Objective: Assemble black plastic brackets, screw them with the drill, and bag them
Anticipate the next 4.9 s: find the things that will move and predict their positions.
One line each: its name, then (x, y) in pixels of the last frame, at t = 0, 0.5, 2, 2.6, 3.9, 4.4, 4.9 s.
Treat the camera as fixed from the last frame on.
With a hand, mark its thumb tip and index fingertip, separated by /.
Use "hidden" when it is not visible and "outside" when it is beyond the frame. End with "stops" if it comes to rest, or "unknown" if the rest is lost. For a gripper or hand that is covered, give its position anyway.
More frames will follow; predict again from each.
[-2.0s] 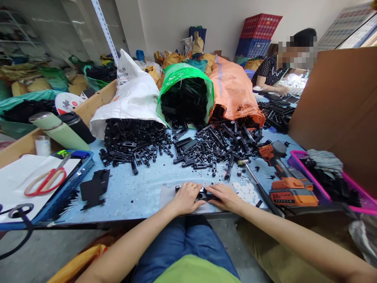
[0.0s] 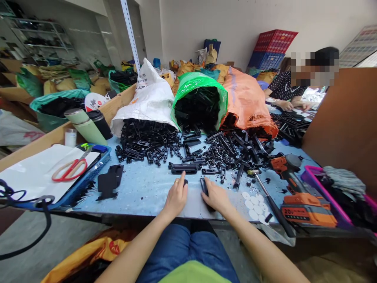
black plastic bracket housing: (204, 187) (206, 194) (202, 202) (178, 196) (195, 196) (195, 195) (188, 197)
short black plastic arm: (185, 183) (191, 189) (193, 185) hidden hidden hidden hidden
long black plastic arm: (239, 177) (239, 177) (240, 173) (209, 207) (215, 198) (215, 197) (224, 197)
left hand: (187, 185)/(186, 173) (196, 188)/(198, 180) (199, 200)/(210, 194) (208, 209)/(204, 194) (191, 189)/(192, 185) (191, 189)/(193, 187) (185, 194)/(180, 197)
right hand: (204, 191)/(204, 177) (206, 189)/(200, 180) (237, 174)/(246, 166) (212, 210)/(216, 207) (179, 213)/(184, 215) (182, 214)/(185, 215) (189, 203)/(191, 195)

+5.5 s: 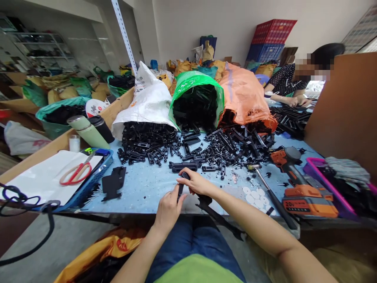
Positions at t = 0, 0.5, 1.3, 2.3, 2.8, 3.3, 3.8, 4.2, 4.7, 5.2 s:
black plastic bracket housing: (186, 177) (191, 175) (220, 198) (220, 198) (206, 193) (193, 172) (192, 177) (194, 178) (196, 179) (194, 181)
short black plastic arm: (180, 191) (181, 185) (189, 220) hidden hidden hidden hidden hidden hidden hidden
long black plastic arm: (219, 218) (218, 224) (247, 196) (247, 196) (245, 195) (233, 185) (231, 190) (218, 202) (218, 202) (218, 213)
short black plastic arm: hidden hidden hidden hidden (160, 153) (174, 174) (182, 183) (182, 188) stops
left hand: (184, 195)/(181, 184) (180, 191)/(178, 182) (191, 221)/(186, 233) (172, 173)/(170, 167) (170, 149)/(168, 147) (178, 174)/(179, 170) (186, 184)/(186, 177) (190, 184)/(190, 174) (191, 182)/(193, 175) (189, 185)/(193, 178)
right hand: (179, 179)/(179, 177) (185, 180)/(185, 177) (198, 215)/(195, 220) unknown

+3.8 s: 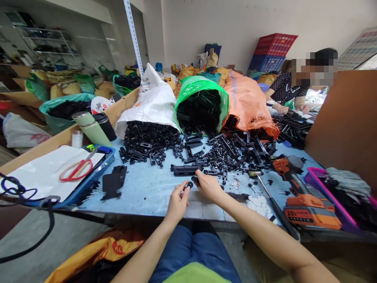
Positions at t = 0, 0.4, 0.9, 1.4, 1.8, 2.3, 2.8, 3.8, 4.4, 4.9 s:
black plastic bracket housing: (196, 181) (199, 182) (201, 183) (200, 185) (198, 191) (179, 196) (191, 197) (213, 196) (213, 196) (206, 196)
long black plastic arm: (237, 197) (226, 208) (226, 208) (227, 219) (223, 249) (208, 219) (246, 203) (246, 203) (246, 203) (230, 205)
short black plastic arm: (187, 186) (188, 191) (189, 188) (188, 190) (177, 194) (166, 198) (181, 209) (199, 208) stops
left hand: (189, 187)/(189, 181) (194, 187)/(194, 178) (195, 186)/(197, 179) (194, 188)/(198, 181) (195, 191)/(199, 180) (164, 187)/(164, 186) (176, 196)/(174, 193) (222, 167)/(218, 164) (205, 167)/(204, 169) (194, 185)/(193, 191)
right hand: (198, 182)/(198, 177) (201, 187)/(193, 177) (205, 189)/(196, 179) (205, 195)/(197, 183) (200, 200)/(196, 178) (216, 213)/(212, 206) (222, 200)/(219, 193) (223, 165)/(222, 163) (224, 196)/(221, 196) (221, 197)/(218, 197)

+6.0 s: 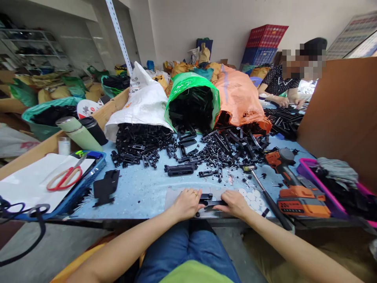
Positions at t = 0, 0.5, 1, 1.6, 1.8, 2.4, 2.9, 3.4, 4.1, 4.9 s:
black plastic bracket housing: (204, 197) (201, 225) (183, 175) (178, 173) stops
black plastic bracket housing: hidden hidden (183, 140) (182, 198) (193, 187) (194, 183) (195, 202) (196, 197) (175, 204) (200, 199)
short black plastic arm: hidden hidden hidden (142, 165) (174, 175) (188, 182) (184, 186) hidden hidden (190, 210)
long black plastic arm: hidden hidden hidden hidden hidden hidden hidden (214, 153) (207, 209) (225, 208)
left hand: (205, 208)/(201, 196) (185, 229)/(197, 204) (179, 169)/(176, 161) (144, 166)/(140, 162) (170, 179)/(173, 168) (186, 185)/(186, 173) (190, 198)/(197, 184) (196, 200)/(198, 192) (205, 214)/(202, 201) (211, 166)/(213, 165)
right hand: (216, 206)/(222, 201) (199, 195)/(191, 182) (184, 141)/(181, 138) (185, 205)/(180, 195) (190, 182)/(186, 174) (196, 188)/(194, 173) (211, 155)/(210, 150) (215, 158)/(216, 156) (214, 210)/(218, 206) (245, 178)/(244, 178)

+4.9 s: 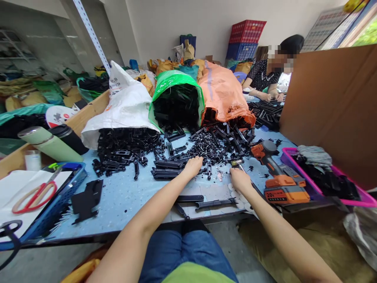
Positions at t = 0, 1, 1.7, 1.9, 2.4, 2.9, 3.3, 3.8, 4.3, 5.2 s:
black plastic bracket housing: (190, 199) (187, 198) (194, 199) (198, 199) (198, 200) (191, 242) (174, 187) (165, 182) stops
long black plastic arm: (216, 204) (203, 203) (205, 204) (207, 205) (209, 203) hidden hidden hidden hidden hidden
black plastic bracket housing: hidden hidden hidden hidden hidden hidden (166, 144) (166, 139) (173, 193) (159, 196)
short black plastic arm: (136, 170) (136, 170) (136, 170) (136, 170) (136, 170) (136, 170) (136, 170) (135, 166) (157, 188) (166, 192)
left hand: (200, 164)/(202, 163) (174, 193)/(174, 195) (203, 213)/(200, 195) (202, 211)/(199, 196) (197, 209)/(196, 195) (168, 242)/(185, 219) (177, 192)/(179, 184) (134, 168)/(131, 167) (159, 186)/(161, 181) (163, 197)/(164, 180)
right hand: (233, 172)/(232, 173) (204, 197)/(200, 196) (204, 199)/(197, 195) (207, 207)/(202, 194) (208, 208)/(209, 196) (195, 209)/(182, 196) (168, 146)/(170, 140) (169, 142)/(171, 137) (181, 196)/(180, 186) (179, 196)/(175, 180)

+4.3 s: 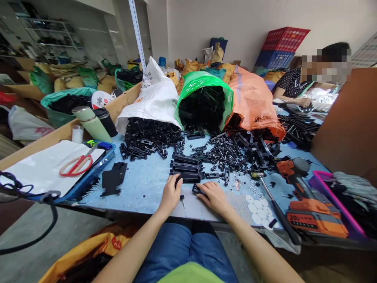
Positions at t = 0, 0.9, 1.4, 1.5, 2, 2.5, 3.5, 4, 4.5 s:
black plastic bracket housing: (199, 190) (200, 190) (192, 188) (190, 189) (169, 200) (198, 192) (187, 199) (214, 202) (214, 202)
short black plastic arm: (178, 182) (193, 188) (169, 194) (165, 195) (148, 200) hidden hidden hidden (190, 209)
long black plastic arm: hidden hidden hidden hidden hidden (249, 156) (212, 208) (220, 211) (230, 214)
left hand: (182, 181)/(183, 176) (191, 191)/(194, 176) (185, 193)/(189, 180) (183, 192)/(187, 180) (154, 193)/(149, 188) (194, 198)/(200, 191) (210, 215)/(206, 200) (222, 177)/(223, 175) (209, 171)/(209, 169)
right hand: (201, 196)/(199, 185) (206, 195)/(203, 178) (193, 196)/(191, 181) (191, 197)/(188, 182) (183, 198)/(181, 194) (241, 161)/(248, 156) (220, 213)/(223, 208) (229, 220)/(230, 212) (242, 178)/(239, 176)

